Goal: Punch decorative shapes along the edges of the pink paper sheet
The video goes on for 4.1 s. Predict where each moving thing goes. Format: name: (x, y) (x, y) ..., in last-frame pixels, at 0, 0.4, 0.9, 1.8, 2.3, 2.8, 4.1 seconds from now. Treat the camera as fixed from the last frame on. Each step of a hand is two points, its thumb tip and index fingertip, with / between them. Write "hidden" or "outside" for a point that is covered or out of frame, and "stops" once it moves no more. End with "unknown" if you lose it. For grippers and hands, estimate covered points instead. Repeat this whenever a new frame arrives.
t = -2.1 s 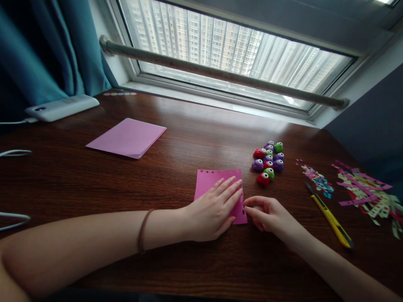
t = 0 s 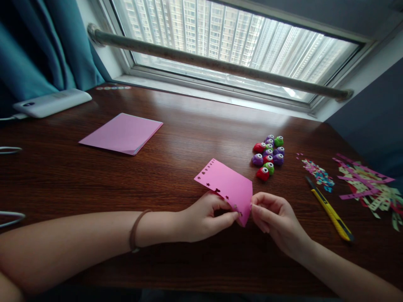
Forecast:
pink paper sheet with punched edges: (228, 187) (228, 187) (225, 191) (218, 191) (228, 179) (228, 191) (231, 184)
left hand: (240, 215)/(245, 225) (237, 210)/(242, 222) (237, 215)/(247, 220) (238, 216)/(253, 221) (234, 245)/(250, 238) (237, 251)/(245, 246) (238, 225)/(236, 195)
right hand: (251, 207)/(249, 209) (255, 203)/(252, 205) (314, 149)/(314, 149) (255, 222)/(250, 213) (260, 201)/(255, 200) (259, 203)/(261, 221) (237, 268)/(255, 269)

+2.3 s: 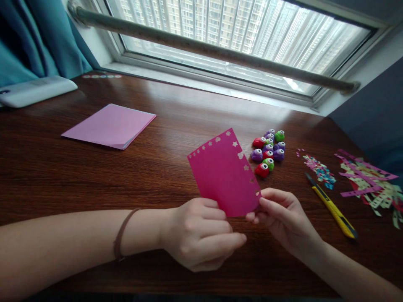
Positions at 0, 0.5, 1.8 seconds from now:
pink paper sheet with punched edges: (224, 176) (224, 190) (228, 182)
left hand: (229, 250)/(246, 243) (232, 256)/(242, 250) (235, 225)/(233, 193)
right hand: (259, 201)/(253, 200) (258, 203)/(259, 222) (232, 272)/(251, 272)

